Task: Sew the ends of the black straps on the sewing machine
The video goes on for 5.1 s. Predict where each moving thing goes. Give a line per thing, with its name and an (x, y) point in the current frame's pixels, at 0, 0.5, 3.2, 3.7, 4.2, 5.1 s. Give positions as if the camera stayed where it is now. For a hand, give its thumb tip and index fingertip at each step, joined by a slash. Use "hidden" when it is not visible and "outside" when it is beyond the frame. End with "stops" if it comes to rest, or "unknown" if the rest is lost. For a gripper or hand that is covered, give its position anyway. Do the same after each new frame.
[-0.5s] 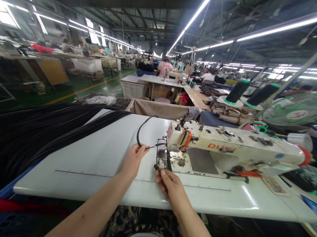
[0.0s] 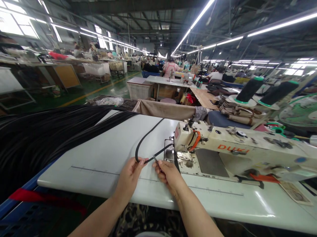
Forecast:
black strap: (175, 154) (174, 150) (176, 150) (175, 147) (175, 149) (172, 128)
small dark thread snips: (157, 161) (172, 171) hidden hidden hidden (193, 188)
left hand: (144, 160)/(144, 160) (131, 161)/(132, 162) (171, 171)/(179, 166) (174, 173)/(177, 167) (175, 178)/(180, 165) (177, 172)/(176, 161)
right hand: (158, 158)/(154, 166) (174, 174)/(171, 169) unknown

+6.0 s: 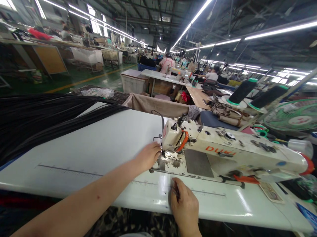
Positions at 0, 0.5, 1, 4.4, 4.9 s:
black strap: (163, 122) (160, 123) (140, 127) (155, 185) (156, 189)
small dark thread snips: (177, 191) (176, 191) (175, 191) outside outside
left hand: (160, 152)/(164, 151) (164, 147)/(169, 141) (157, 152)/(158, 153) (156, 176)/(158, 172) (155, 178)/(159, 174)
right hand: (176, 187)/(174, 179) (177, 190)/(174, 180) (177, 190)/(174, 180) outside unknown

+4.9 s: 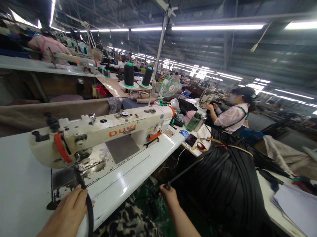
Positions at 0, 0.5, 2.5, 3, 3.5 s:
black strap: (90, 207) (89, 206) (64, 160) (55, 151) (53, 141)
black strap: (182, 173) (184, 170) hidden hidden (107, 180)
small dark thread snips: (167, 187) (172, 181) hidden hidden hidden
left hand: (81, 199)/(87, 190) (73, 208)/(86, 190) (86, 194)/(89, 183) (83, 195)/(88, 184) (72, 194)/(84, 178)

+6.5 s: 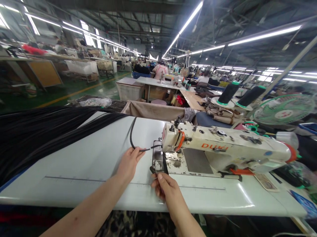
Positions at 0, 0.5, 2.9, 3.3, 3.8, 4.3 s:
black strap: (132, 132) (127, 138) hidden hidden hidden hidden
small dark thread snips: (156, 173) (142, 164) (165, 181) (166, 184) (175, 187) (184, 180)
left hand: (141, 146)/(141, 149) (125, 164)/(128, 164) (38, 167)/(47, 161) (148, 178)/(153, 166) (166, 181)/(166, 167) (169, 187)/(164, 165)
right hand: (159, 172)/(152, 177) (144, 161)/(140, 170) (169, 183)/(166, 169) (168, 183)/(166, 170) (167, 180)/(169, 172) (179, 176)/(179, 172)

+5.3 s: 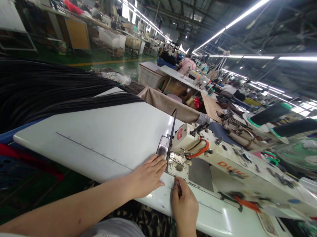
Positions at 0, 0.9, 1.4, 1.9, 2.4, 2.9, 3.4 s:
black strap: (171, 137) (175, 127) (176, 123) (163, 121) (151, 124) (156, 136) (156, 142)
left hand: (166, 184)/(168, 165) (166, 166)/(169, 157) (170, 147)/(175, 145) (168, 148)/(170, 146) (163, 153)/(162, 154) (164, 165)/(166, 162) (161, 178)/(167, 165)
right hand: (177, 184)/(177, 177) (178, 186)/(176, 177) (179, 187)/(177, 178) (179, 188)/(177, 179) (179, 189)/(177, 179) stops

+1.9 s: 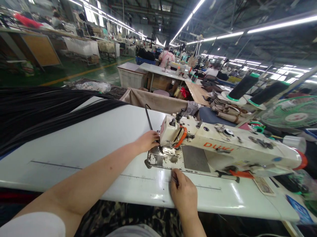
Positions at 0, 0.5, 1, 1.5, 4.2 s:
black strap: (149, 118) (137, 125) (145, 135) (145, 142) (154, 182)
small dark thread snips: (176, 179) (175, 179) (175, 179) (175, 180) outside
left hand: (160, 143)/(161, 141) (155, 149)/(155, 151) (159, 161)/(160, 158) (157, 174)/(161, 161) (157, 172)/(159, 169)
right hand: (177, 179)/(173, 171) (177, 180)/(173, 171) (177, 180)/(172, 171) (177, 182)/(173, 170) outside

